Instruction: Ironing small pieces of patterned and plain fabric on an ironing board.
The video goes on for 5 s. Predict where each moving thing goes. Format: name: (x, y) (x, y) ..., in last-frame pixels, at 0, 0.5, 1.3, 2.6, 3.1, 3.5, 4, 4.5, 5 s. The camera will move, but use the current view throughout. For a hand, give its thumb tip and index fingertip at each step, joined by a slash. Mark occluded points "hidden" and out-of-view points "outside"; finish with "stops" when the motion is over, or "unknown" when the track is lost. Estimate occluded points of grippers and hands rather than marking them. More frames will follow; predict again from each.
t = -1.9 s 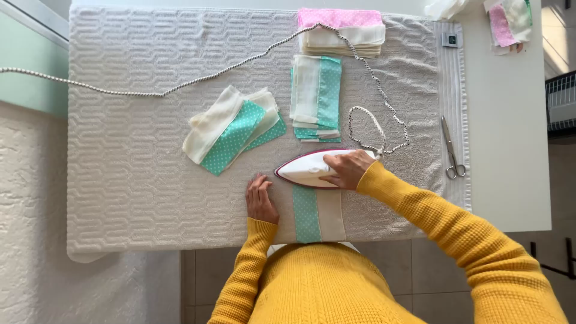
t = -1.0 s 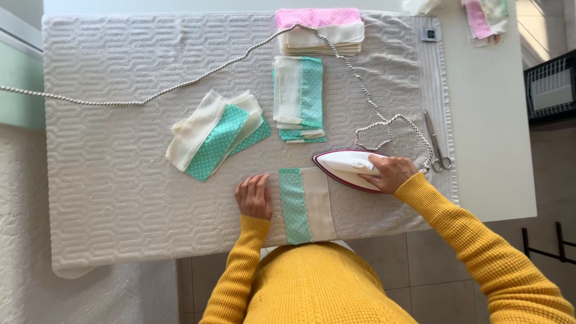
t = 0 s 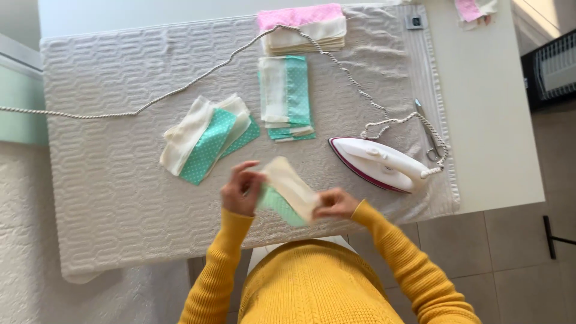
left hand: (261, 176)/(254, 163) (281, 232)/(277, 218) (266, 166)/(264, 161) (258, 176)/(261, 168) (273, 171)/(276, 160) (278, 171)/(279, 166) (276, 175)/(280, 166) stops
right hand: (318, 217)/(309, 206) (273, 154)/(275, 137) (300, 163)/(299, 156) (286, 168)/(285, 165) (289, 167)/(288, 162) (289, 169)/(288, 164) (292, 172)/(288, 165) (306, 170)/(305, 161) (303, 166)/(301, 161)

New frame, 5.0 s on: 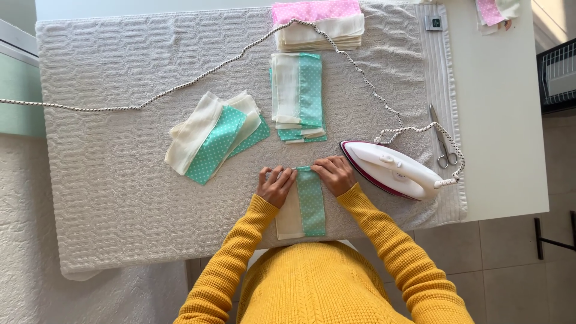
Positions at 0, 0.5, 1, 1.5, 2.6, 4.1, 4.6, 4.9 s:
white and magenta iron: (389, 168) (390, 169) (356, 169) (340, 167) (321, 167) (346, 167) (342, 168) (316, 168)
left hand: (288, 180)/(293, 170) (287, 181)/(294, 171) (287, 179)/(295, 169) (273, 178)/(281, 168) (260, 175)/(257, 168) (265, 184)/(270, 172) (263, 181)/(267, 171) (251, 178)/(248, 172)
right hand: (316, 170)/(314, 165) (369, 164)/(370, 154) (342, 177)/(359, 162) (325, 175)/(338, 163) (304, 179)/(320, 166) (329, 174)/(344, 162) (328, 176)/(345, 164) (298, 179)/(315, 167)

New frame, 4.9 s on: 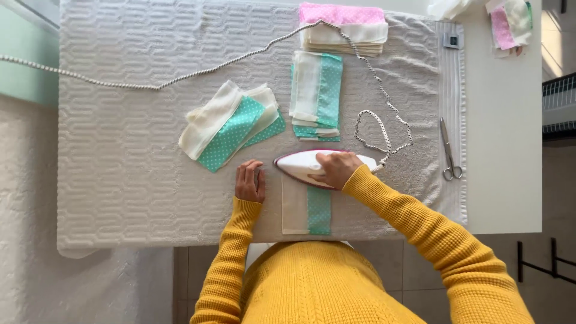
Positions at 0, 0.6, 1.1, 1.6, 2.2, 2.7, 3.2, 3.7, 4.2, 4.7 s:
white and magenta iron: (324, 168) (324, 168) (359, 174) (394, 177) (396, 182) stops
teal dotted and cream fabric piece: (306, 202) (306, 202) (306, 199) (308, 200) (315, 82) stops
teal dotted and cream fabric piece: (222, 126) (222, 126) (222, 126) (222, 126) (222, 126) (222, 126) (221, 122) (301, 179) (312, 208) (312, 202)
left hand: (261, 171)/(259, 164) (261, 168)/(260, 161) (301, 167)/(300, 161) (308, 166)/(304, 164) (329, 38)/(331, 31) (256, 112)/(245, 106) (242, 116)/(238, 113) (274, 176)/(279, 164) (291, 187)/(293, 176) (305, 171)/(305, 162)
right hand: (309, 176)/(326, 166) (307, 172)/(325, 163) (345, 174)/(362, 164) (370, 177)/(391, 160) (321, 115)/(333, 99) (331, 152)/(343, 135) (327, 171)/(331, 160) (317, 188)/(307, 159) (320, 191)/(323, 182) (324, 170)/(328, 162)

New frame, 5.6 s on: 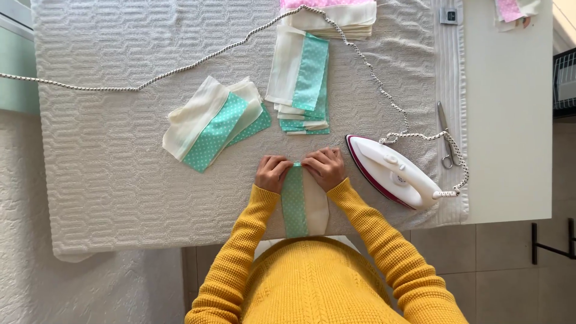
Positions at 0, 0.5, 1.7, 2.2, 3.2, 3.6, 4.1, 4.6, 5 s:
white and magenta iron: (392, 172) (392, 172) (392, 172) (392, 172) (367, 171) (354, 168) (346, 164) (343, 161) (329, 160)
left hand: (288, 167)/(289, 163) (295, 187)/(297, 168) (315, 186)/(310, 163) (320, 187)/(319, 163) (314, 187)/(306, 165) (306, 187)/(300, 168) (284, 170)/(280, 157) (278, 170)/(282, 164) (251, 177)/(255, 167)
right hand: (303, 166)/(304, 162) (304, 166)/(304, 163) (327, 167)/(322, 162) (341, 168)/(334, 162) (358, 179)/(371, 165) (344, 177)/(357, 163) (337, 175)/(347, 160) (334, 173)/(344, 157) (317, 170)/(330, 155)

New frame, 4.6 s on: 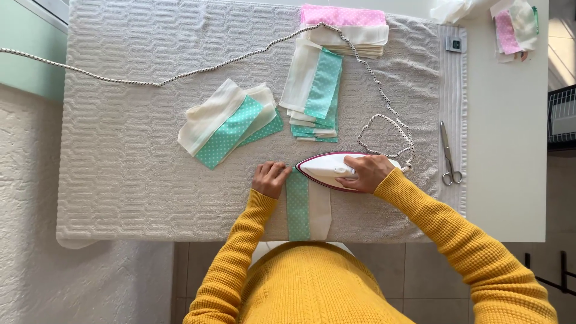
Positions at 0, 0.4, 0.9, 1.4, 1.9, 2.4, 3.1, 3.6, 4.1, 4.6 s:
white and magenta iron: (347, 170) (333, 168) (321, 164) (319, 164) (333, 171) (376, 172) (325, 166) (327, 167) (346, 172) (396, 174)
left hand: (285, 173)/(288, 168) (257, 178)/(263, 169) (254, 181)/(257, 172) (254, 181)/(257, 173) (253, 181)/(257, 172) (253, 182)/(258, 174) (255, 181)/(257, 173) (255, 181)/(258, 173) (290, 161)/(287, 158) (307, 169)/(303, 166)
right hand: (339, 179)/(349, 165) (323, 175)/(336, 162) (310, 173)/(327, 161) (307, 171)/(325, 160) (326, 175)/(340, 165) (367, 177)/(383, 166) (315, 173)/(333, 162) (317, 175)/(334, 164) (334, 176)/(348, 166) (387, 169)/(408, 162)

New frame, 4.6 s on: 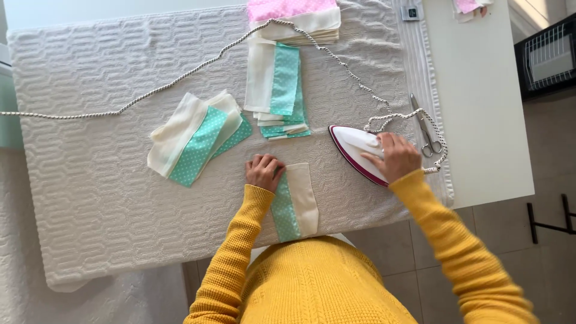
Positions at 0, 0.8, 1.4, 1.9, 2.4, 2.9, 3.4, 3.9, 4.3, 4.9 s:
teal dotted and cream fabric piece: (292, 202) (282, 193) (282, 202) (283, 195) stops
left hand: (284, 169)/(280, 167) (259, 223)/(252, 205) (278, 238)/(282, 230) (263, 169)/(261, 162) (258, 167)/(259, 162) (257, 166)/(255, 162) (253, 175)/(258, 166) (269, 184)/(272, 168) (272, 183)/(276, 165) (281, 186)/(279, 166)
right hand: (362, 154)/(382, 144) (288, 174)/(280, 144) (293, 177)/(289, 150) (288, 169)/(285, 152) (277, 167)/(279, 157) (278, 167)/(280, 163) (281, 168)/(279, 164) (285, 169)/(279, 163) (292, 168)/(286, 162) (300, 165)/(296, 161)

